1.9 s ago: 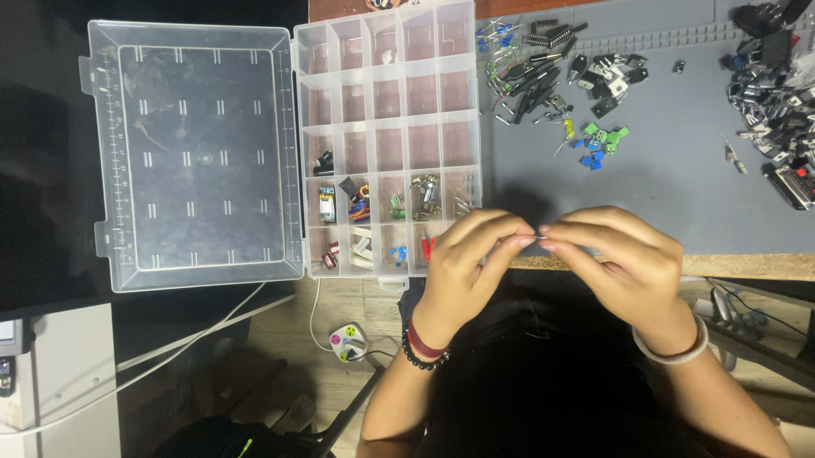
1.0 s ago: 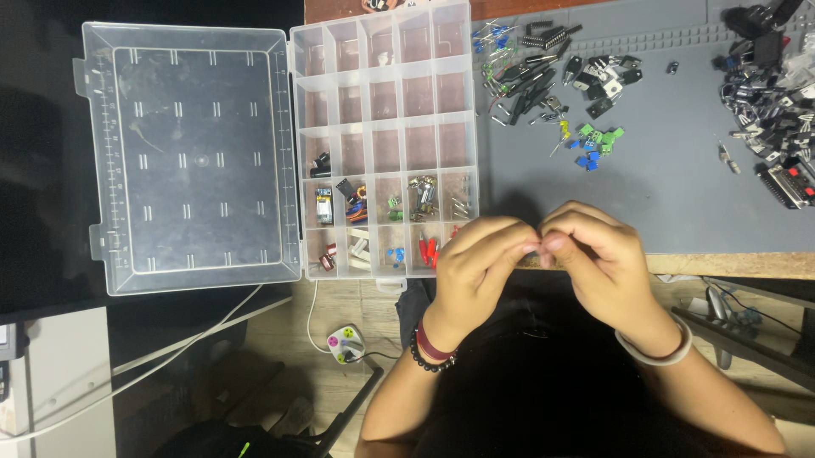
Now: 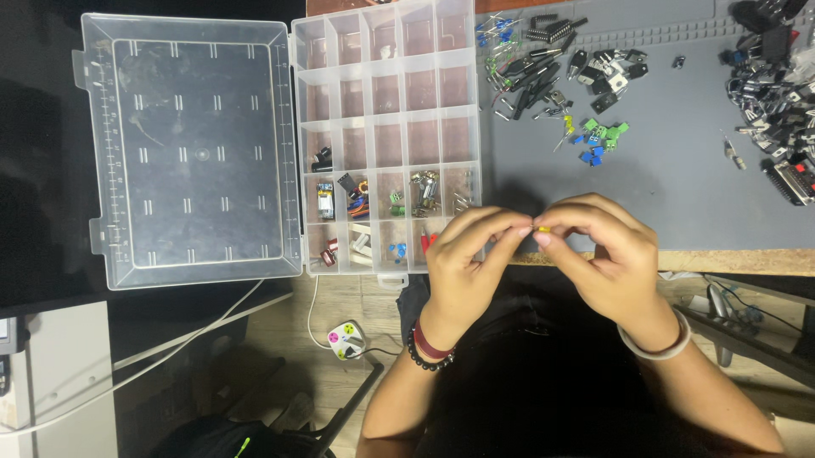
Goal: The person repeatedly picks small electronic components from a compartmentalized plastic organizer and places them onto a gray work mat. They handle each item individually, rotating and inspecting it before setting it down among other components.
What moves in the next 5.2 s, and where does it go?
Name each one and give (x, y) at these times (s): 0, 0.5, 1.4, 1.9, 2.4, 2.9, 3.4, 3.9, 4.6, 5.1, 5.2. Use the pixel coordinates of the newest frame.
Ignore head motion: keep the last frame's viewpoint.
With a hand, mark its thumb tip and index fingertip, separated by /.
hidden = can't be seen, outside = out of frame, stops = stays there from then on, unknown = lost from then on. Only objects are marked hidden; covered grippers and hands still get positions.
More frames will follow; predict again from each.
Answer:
yellow LED: (541, 230) (538, 238) (534, 241) (526, 234) (524, 231) (545, 233) (529, 235) stops
left hand: (526, 225)/(529, 218) (525, 234)/(534, 231) (526, 243)/(524, 235) (519, 230)/(510, 229) (512, 233)/(515, 226) (520, 235)/(526, 233) (523, 235)/(514, 232) (512, 242)/(521, 240) (516, 240)/(513, 228) (507, 246)/(517, 237) (510, 242)/(516, 233)
right hand: (536, 226)/(539, 222) (544, 229)/(537, 235) (534, 236)/(535, 232) (528, 239)/(534, 233) (530, 228)/(526, 225) (543, 235)/(530, 242) (534, 240)/(531, 229) stops

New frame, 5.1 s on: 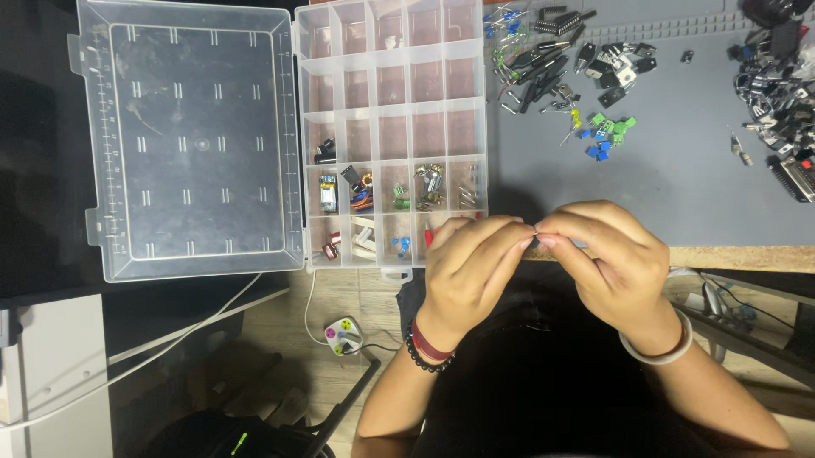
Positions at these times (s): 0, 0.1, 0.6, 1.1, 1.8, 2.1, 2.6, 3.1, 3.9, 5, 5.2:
yellow LED: (536, 234) (536, 232) (530, 237) (528, 231) (526, 236) (528, 235) (521, 232) (523, 221) (365, 123) stops
left hand: (517, 239)/(528, 230) (520, 235)/(527, 226) (517, 240)/(522, 231) (514, 232)/(519, 225) (512, 234)/(517, 230) (514, 233)/(523, 229) (510, 232)/(512, 228) (511, 222)/(515, 217) (341, 126)/(341, 120) (523, 238)/(523, 233) (522, 228)/(524, 222)
right hand: (547, 231)/(541, 226) (548, 228)/(544, 225) (531, 234)/(534, 236) (532, 230)/(536, 224) (526, 241)/(534, 228) (530, 231)/(538, 230) (523, 235)/(533, 222) (524, 228)/(530, 218) (569, 196)/(555, 212) (569, 117)/(569, 110) (579, 121)/(580, 122)

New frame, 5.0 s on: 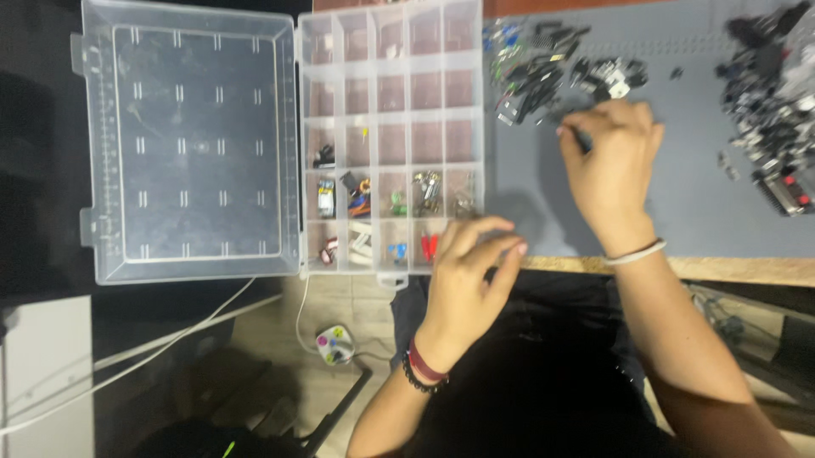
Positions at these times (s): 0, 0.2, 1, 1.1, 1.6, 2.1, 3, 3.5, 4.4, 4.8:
yellow LED: hidden hidden (529, 209) (529, 209) (519, 206) (509, 199) (537, 209) (536, 224) (545, 212) (521, 207)
small black capacitor: hidden hidden (539, 152) (539, 152) (537, 154) (576, 108) stops
left hand: (519, 246)/(520, 242) (519, 237)/(521, 231) (522, 213)/(521, 211) (519, 213)/(519, 212) (496, 202)/(499, 198) (488, 199)/(490, 192) (528, 218)/(524, 210) (523, 223)/(531, 221) (544, 221)/(544, 187) (516, 211)/(519, 202)
right hand: (565, 130)/(564, 123) (574, 134)/(575, 135) (532, 213)/(534, 215) (530, 214)/(532, 214) (540, 154)/(541, 151) (585, 123)/(594, 105) (538, 208)/(537, 205) (544, 217)/(539, 219) (530, 218)/(526, 211) (522, 210)/(524, 205)

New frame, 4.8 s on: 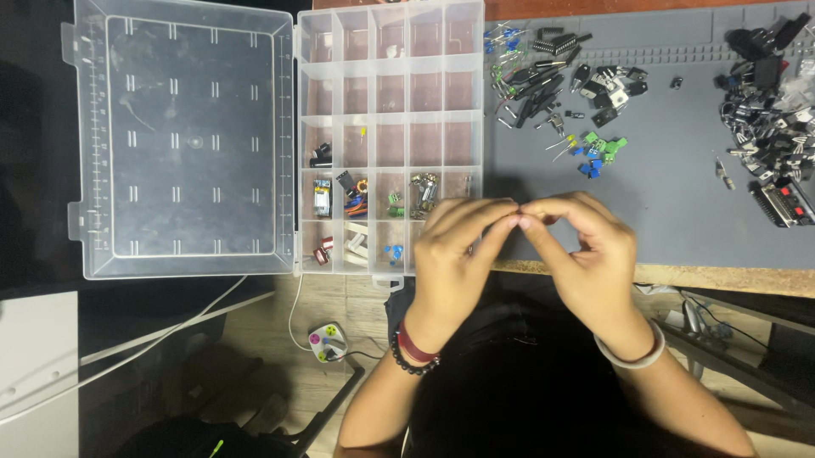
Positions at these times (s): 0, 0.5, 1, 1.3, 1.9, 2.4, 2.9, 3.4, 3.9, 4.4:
yellow LED: (521, 212) (517, 228) (518, 223) (516, 227) (528, 208) (533, 214) (528, 227) (530, 234) (519, 235) (539, 238)
left hand: (515, 216)/(518, 207) (511, 228)/(517, 222) (514, 227)/(519, 221) (509, 227)/(515, 221) (522, 220)/(525, 211) (521, 215)/(530, 208) (518, 226)/(529, 220) (516, 240)/(522, 231) (502, 239)/(514, 233) (535, 243)/(539, 236)
right hand: (520, 215)/(523, 210) (527, 220)/(522, 225) (521, 225)/(524, 220) (523, 223)/(519, 224) (534, 201)/(533, 202) (542, 209)/(537, 208) (530, 222)/(534, 225) (535, 228)/(544, 224) (523, 231)/(526, 232) (543, 228)/(551, 231)

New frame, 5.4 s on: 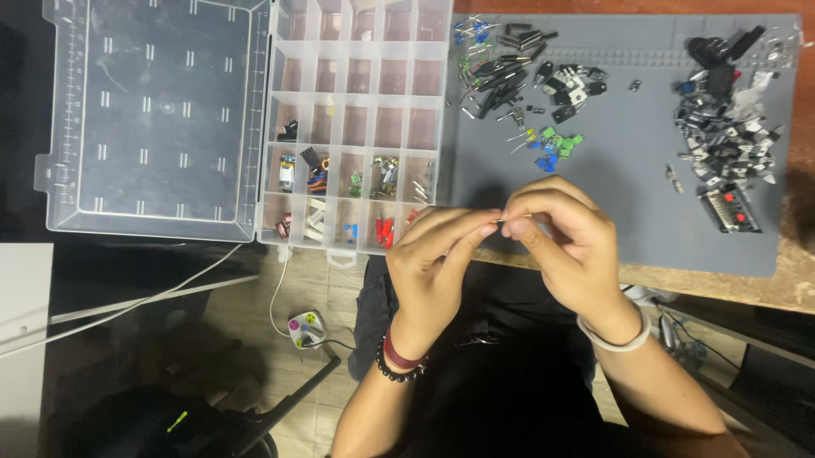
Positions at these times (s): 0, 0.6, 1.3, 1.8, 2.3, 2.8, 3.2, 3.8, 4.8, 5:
yellow LED: (502, 221) (480, 189) (469, 213) (476, 213) (500, 204) (518, 195) (523, 190) (529, 181) (508, 177) (511, 177)
left hand: (493, 223)/(498, 216) (476, 190)/(479, 180) (459, 216)/(469, 208) (465, 216)/(476, 208) (484, 208)/(492, 199) (502, 199)/(507, 192) (512, 193)/(520, 184) (509, 188)/(520, 179) (512, 188)/(502, 155) (510, 182)/(506, 167)
right hand: (512, 213)/(505, 219) (489, 190)/(490, 187) (477, 206)/(478, 204) (489, 206)/(495, 205) (505, 209)/(508, 198) (523, 195)/(526, 193) (516, 195)/(525, 190) (534, 180)/(541, 180) (511, 180)/(517, 172) (509, 186)/(508, 174)

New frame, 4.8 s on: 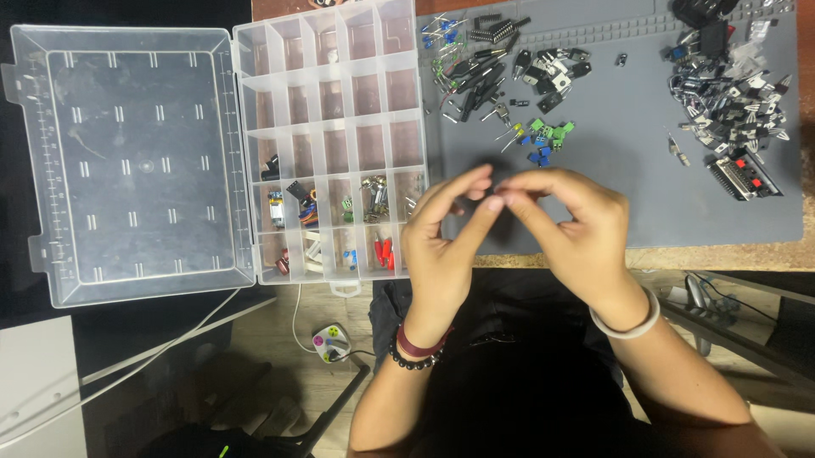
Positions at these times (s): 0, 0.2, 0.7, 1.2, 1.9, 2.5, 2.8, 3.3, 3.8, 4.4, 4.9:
yellow LED: (495, 192) (498, 193) (504, 198) (486, 208) (463, 232) (388, 196) (354, 180) (303, 156) stops
yellow LED: (518, 126) (518, 126) (518, 126) (518, 126) (518, 126) (518, 126) (518, 126) (516, 153) (514, 184) (510, 199) (513, 198)
left hand: (502, 202)/(486, 168) (500, 195)/(492, 180) (505, 202)/(495, 189) (473, 201)/(471, 196) (456, 231)/(459, 225) (284, 160)/(293, 154) (293, 169)/(293, 164) (387, 227)/(399, 201) (498, 209)/(497, 178) (508, 205)/(518, 200) (503, 201)/(515, 194)
right hand: (501, 191)/(505, 181) (499, 198)/(496, 187) (510, 196)/(504, 192) (501, 207)/(500, 205) (476, 232)/(470, 222) (511, 220)/(508, 212) (537, 151)/(537, 147) (505, 135)/(505, 139) (520, 173)/(511, 162) (506, 191)/(506, 182) (536, 160)/(508, 183)

